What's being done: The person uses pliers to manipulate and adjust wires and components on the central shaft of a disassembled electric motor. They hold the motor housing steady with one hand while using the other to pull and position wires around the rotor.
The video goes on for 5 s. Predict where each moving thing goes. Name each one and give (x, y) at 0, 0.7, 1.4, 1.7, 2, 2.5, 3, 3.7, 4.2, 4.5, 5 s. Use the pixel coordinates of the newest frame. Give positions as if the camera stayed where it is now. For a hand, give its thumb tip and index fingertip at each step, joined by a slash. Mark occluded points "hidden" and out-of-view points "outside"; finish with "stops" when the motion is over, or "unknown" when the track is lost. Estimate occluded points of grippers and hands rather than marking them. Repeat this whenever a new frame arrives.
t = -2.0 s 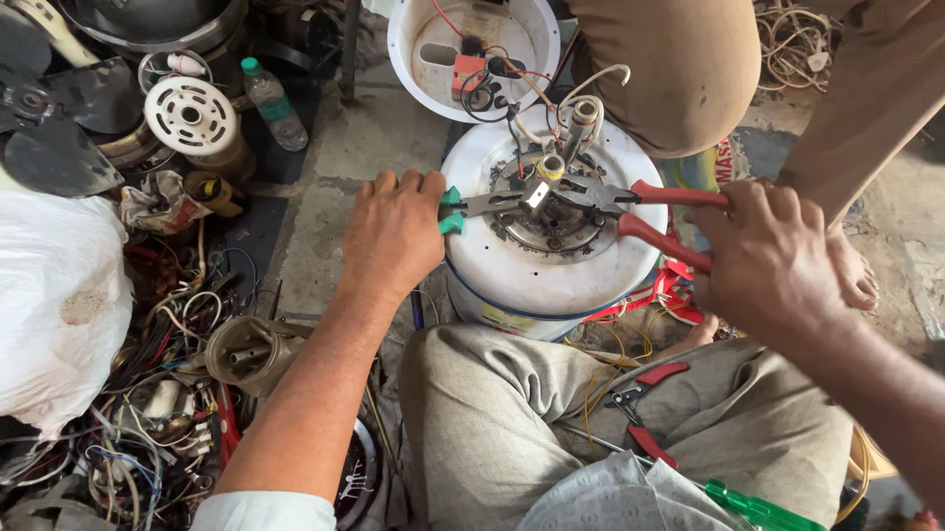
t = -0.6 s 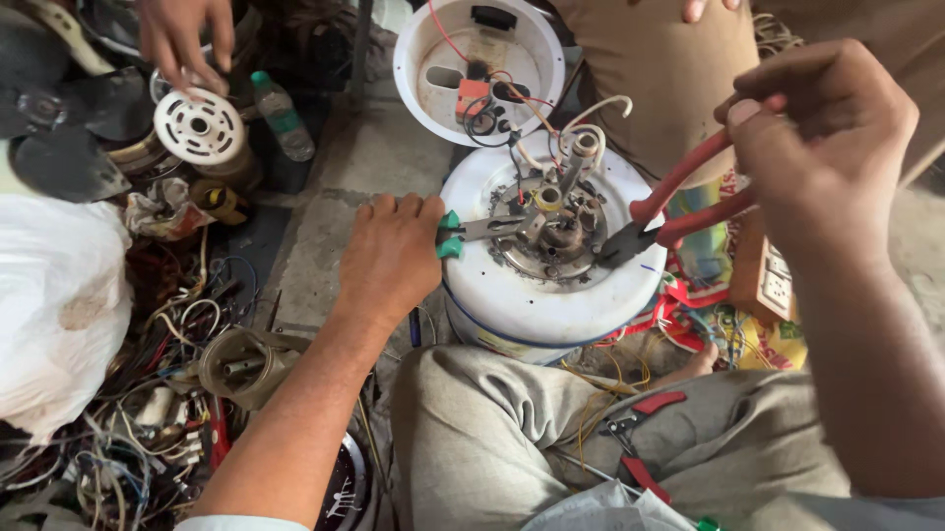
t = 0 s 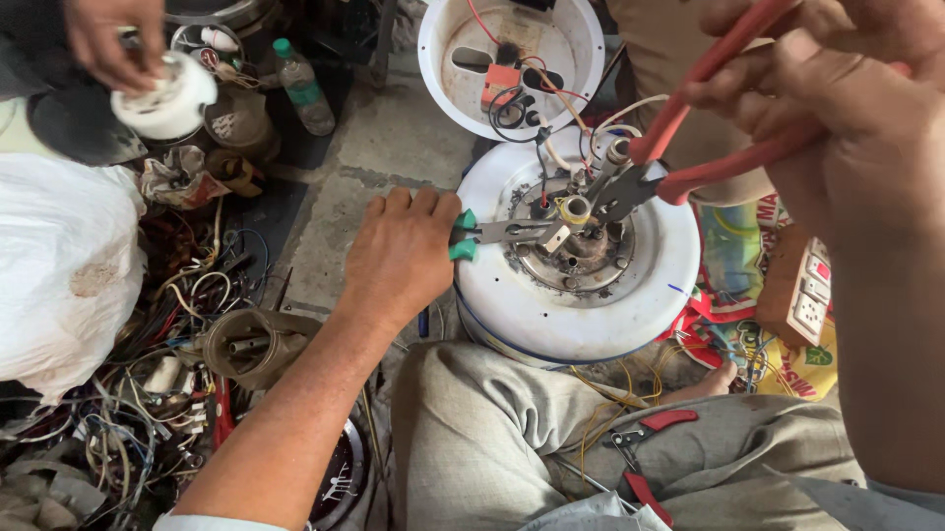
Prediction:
large red-handled pliers: (687, 148) (650, 151) (642, 152) (657, 146) (652, 154) (647, 160) (663, 152) (643, 159) (651, 154) (639, 162) (671, 146)
right hand: (819, 58)/(795, 4) (723, 80)/(701, 18) (744, 119)/(684, 63) (761, 111)/outside (738, 114)/(709, 21) (729, 124)/(675, 33) (753, 104)/(745, 1) (736, 110)/(667, 47) (728, 100)/(648, 66) (724, 83)/(633, 66) (763, 75)/(728, 22)

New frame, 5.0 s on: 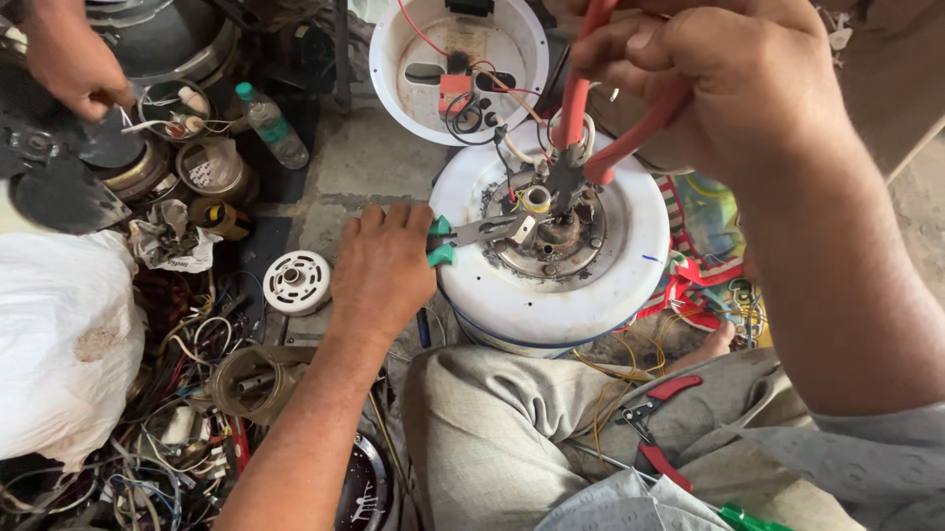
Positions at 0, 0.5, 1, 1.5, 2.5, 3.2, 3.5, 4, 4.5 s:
large red-handled pliers: (600, 130) (573, 141) (577, 146) (587, 142) (578, 147) (593, 134) (601, 138) (573, 158) (584, 149)
right hand: (667, 50)/(626, 7) (633, 76)/(562, 66) (646, 86)/(570, 71) (627, 81)/outside (600, 93)/(562, 7) (665, 80)/(597, 8) (656, 76)/outside (658, 103)/(590, 69) (625, 88)/outside

